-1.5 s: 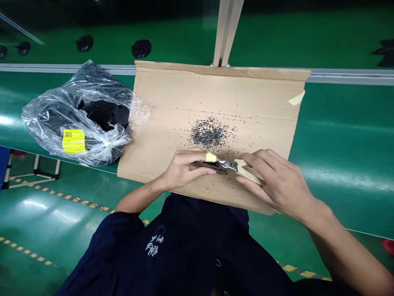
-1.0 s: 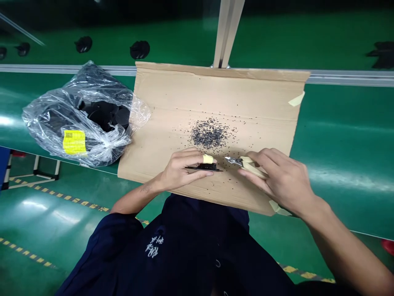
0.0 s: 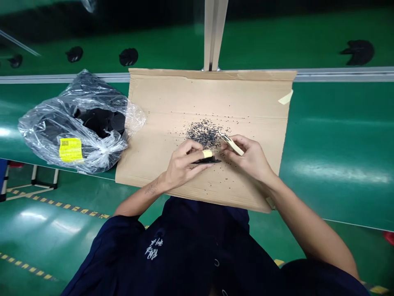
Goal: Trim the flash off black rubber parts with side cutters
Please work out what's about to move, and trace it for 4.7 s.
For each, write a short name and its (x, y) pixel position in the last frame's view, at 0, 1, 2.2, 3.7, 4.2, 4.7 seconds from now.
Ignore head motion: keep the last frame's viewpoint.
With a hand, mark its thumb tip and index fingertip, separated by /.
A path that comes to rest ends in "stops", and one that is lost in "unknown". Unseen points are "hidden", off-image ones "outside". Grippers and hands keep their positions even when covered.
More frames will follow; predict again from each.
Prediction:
side cutters with cream handles: (233, 145) (232, 166) (235, 162) (257, 158) stops
black ribbed rubber part: (207, 160) (205, 165) (211, 165) (149, 51) stops
black ribbed rubber part: (359, 52) (359, 52) (359, 52) hidden (283, 119) (200, 149)
flat black disc: hidden hidden hidden hidden (114, 115) (201, 143)
left hand: (212, 164)/(211, 155) (209, 169)/(213, 158) (209, 169)/(216, 161) (106, 115)/(108, 113) (119, 114)/(126, 114) (200, 141)/(195, 148)
right hand: (223, 151)/(224, 147) (233, 161)/(229, 154) (236, 159)/(235, 154) unknown

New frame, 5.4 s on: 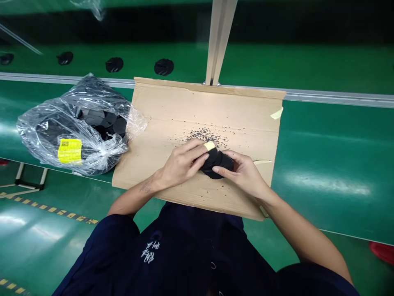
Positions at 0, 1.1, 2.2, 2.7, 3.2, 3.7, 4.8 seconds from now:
side cutters with cream handles: (260, 163) (260, 163) (260, 163) (260, 163) (260, 163) (248, 169) (241, 172)
black ribbed rubber part: (220, 164) (215, 166) (212, 171) (212, 176) (220, 167) (202, 160) (202, 170)
flat black disc: (209, 160) (209, 167) (208, 172) (209, 179) (215, 168) (201, 163) (201, 171)
left hand: (207, 153)/(217, 148) (217, 173)/(217, 156) (221, 181)/(220, 170) (218, 175)/(219, 171) (223, 174)/(229, 160) (210, 164)/(211, 155) (212, 176)/(215, 164)
right hand: (211, 166)/(210, 156) (217, 169)/(212, 163) (222, 174)/(218, 171) (222, 175)/(221, 169) (228, 168)/(228, 163) (247, 176)/(246, 158) (231, 172)/(236, 163)

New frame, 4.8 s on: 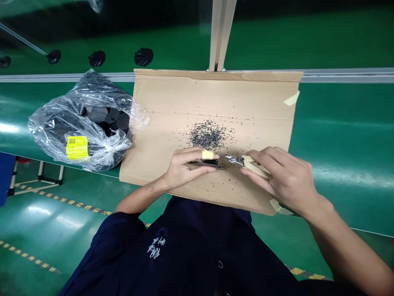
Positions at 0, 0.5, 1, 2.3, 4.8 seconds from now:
side cutters with cream handles: (250, 164) (247, 160) (253, 166) (247, 161) (262, 159)
black ribbed rubber part: (206, 164) (215, 158) (217, 163) (220, 166) (165, 53)
flat black disc: (206, 165) (213, 159) (215, 165) (217, 168) hidden
black ribbed rubber part: outside outside outside outside (342, 124)
left hand: (218, 170)/(222, 158) (219, 157)/(216, 147) (211, 162)/(219, 155) (215, 166)/(230, 156) (134, 105)/(136, 106)
right hand: (239, 165)/(245, 156) (232, 163)/(236, 149) (241, 165)/(240, 155) (247, 156)/(247, 154) (301, 121)/(303, 116)

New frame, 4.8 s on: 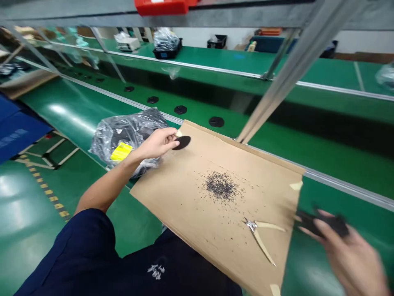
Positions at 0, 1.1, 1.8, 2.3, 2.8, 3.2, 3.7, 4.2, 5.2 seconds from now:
side cutters with cream handles: (260, 233) (260, 233) (260, 233) (260, 233) (260, 233) (260, 233) (260, 233) (256, 234) (248, 235)
black ribbed rubber part: (323, 224) (255, 216) (253, 225) (251, 227) (241, 216) (246, 229) (241, 222) (237, 217) (238, 221)
flat black disc: (181, 142) (233, 206) (235, 224) (233, 229) (223, 217) (222, 236) (222, 224) (218, 218) (216, 224)
left hand: (178, 143)/(178, 144) (232, 201)/(223, 202) (239, 231)/(248, 215) (236, 231)/(245, 226) (231, 226)/(237, 214) (232, 236)/(234, 235) (230, 228)/(232, 218) (225, 226)/(228, 217) (222, 231)/(227, 222)
right hand: (297, 209)/(298, 205) (235, 210)/(234, 205) (237, 221)/(235, 217) (235, 228)/(233, 224) (233, 234)/(237, 217) (236, 236)/(235, 234) (236, 233)/(237, 221) (249, 242)/(249, 220) (239, 242)/(235, 225)

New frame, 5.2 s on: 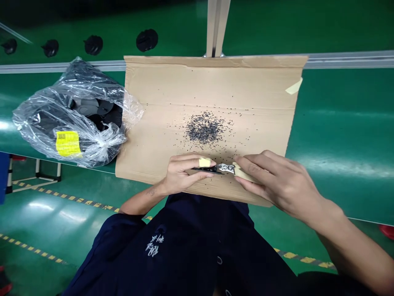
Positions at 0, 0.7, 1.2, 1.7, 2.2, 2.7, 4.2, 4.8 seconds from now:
side cutters with cream handles: (239, 171) (236, 157) (223, 150) (229, 145) (224, 146) (221, 149) (231, 165) (240, 156)
black ribbed rubber part: (208, 169) (213, 169) (218, 155) (213, 150) (214, 154) (215, 154) (211, 169) (211, 167)
left hand: (215, 174)/(217, 164) (215, 170)/(223, 162) (212, 150)/(212, 154) (208, 147)/(208, 144) (209, 148)/(210, 147) (207, 148)/(208, 150) (208, 167)/(215, 157) (208, 163)/(214, 157)
right hand: (236, 176)/(228, 162) (219, 163)/(222, 150) (228, 149)/(215, 144) (222, 146)/(219, 142) (218, 145)/(215, 142) (221, 148)/(214, 146) (237, 156)/(228, 152) (240, 152)/(237, 148)

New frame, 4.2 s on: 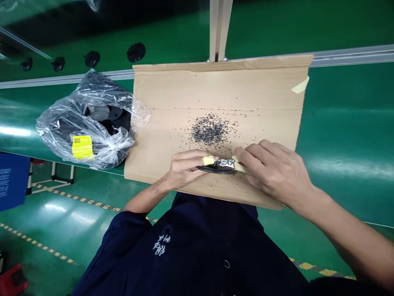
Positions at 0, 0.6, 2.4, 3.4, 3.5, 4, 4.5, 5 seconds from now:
side cutters with cream handles: (236, 165) (246, 157) (279, 149) stops
black ribbed rubber part: (217, 169) (217, 166) (150, 42) stops
black ribbed rubber part: hidden hidden hidden (235, 152) (236, 152) (235, 159) (236, 166) (237, 167)
flat black disc: hidden hidden (118, 99) (227, 152) (227, 152) (228, 160) (231, 167) (234, 168)
left hand: (214, 168)/(220, 158) (214, 164)/(220, 158) (119, 94)/(123, 100) (224, 143)/(230, 138) (226, 143)/(231, 137) (236, 165)/(235, 149) (236, 173)/(240, 155) (233, 170)/(240, 160)
right hand: (243, 157)/(234, 153) (246, 153)/(243, 150) unknown

